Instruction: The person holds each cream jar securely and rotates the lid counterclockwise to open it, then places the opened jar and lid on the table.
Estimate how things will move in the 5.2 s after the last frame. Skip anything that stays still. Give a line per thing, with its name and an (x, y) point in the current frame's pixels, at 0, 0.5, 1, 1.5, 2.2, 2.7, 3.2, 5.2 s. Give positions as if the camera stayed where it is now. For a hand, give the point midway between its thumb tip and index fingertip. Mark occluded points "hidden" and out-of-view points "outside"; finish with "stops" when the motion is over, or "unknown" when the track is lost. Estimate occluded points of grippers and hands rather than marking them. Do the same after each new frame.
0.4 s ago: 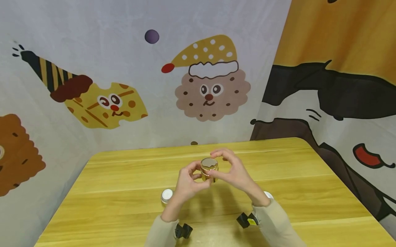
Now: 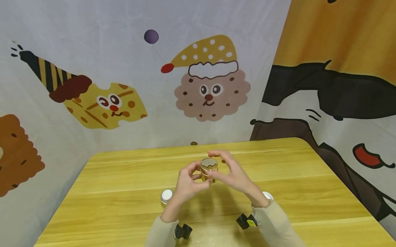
gold cream jar: (209, 174) (208, 174) (207, 174) (207, 174) (204, 172) (200, 171) (197, 172) (193, 172)
gold jar lid with white inside: (209, 165) (209, 164) (208, 164) (208, 163) (213, 161) (219, 161) (227, 162) (256, 175)
left hand: (211, 173) (210, 174) (210, 174) (210, 175) (206, 174) (202, 174) (199, 174) (194, 175)
right hand: (209, 164) (209, 167) (209, 164) (209, 162) (215, 161) (221, 161) (229, 162) (258, 176)

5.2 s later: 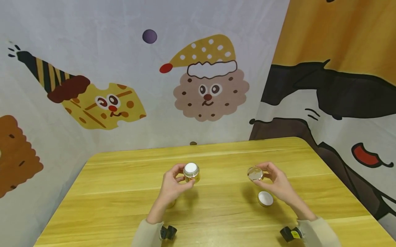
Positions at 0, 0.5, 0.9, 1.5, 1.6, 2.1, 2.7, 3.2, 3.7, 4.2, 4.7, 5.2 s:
gold cream jar: (192, 172) (192, 173) (193, 173) (193, 173) (193, 173) (192, 173) (192, 173) (193, 174) (193, 174) (192, 173) (192, 177) (193, 181)
gold jar lid with white inside: (256, 174) (257, 176) (259, 177) (260, 174) (259, 175) (254, 180) (249, 188) (249, 193) stops
left hand: (193, 175) (194, 176) (195, 176) (194, 176) (194, 176) (194, 176) (194, 176) (195, 176) (194, 177) (193, 175) (195, 179) (194, 184)
right hand: (257, 175) (259, 178) (258, 179) (259, 175) (258, 177) (252, 182) (246, 190) (246, 196) (246, 199) stops

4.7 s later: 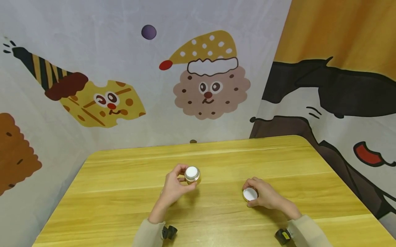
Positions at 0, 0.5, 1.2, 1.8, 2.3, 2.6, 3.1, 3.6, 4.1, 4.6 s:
gold cream jar: (192, 176) (193, 180) (192, 182) (193, 185) (193, 187) (193, 188) (193, 190) stops
left hand: (195, 178) (194, 183) (193, 185) (195, 189) (194, 191) (194, 192) (193, 194) (194, 195) (193, 195) (195, 192)

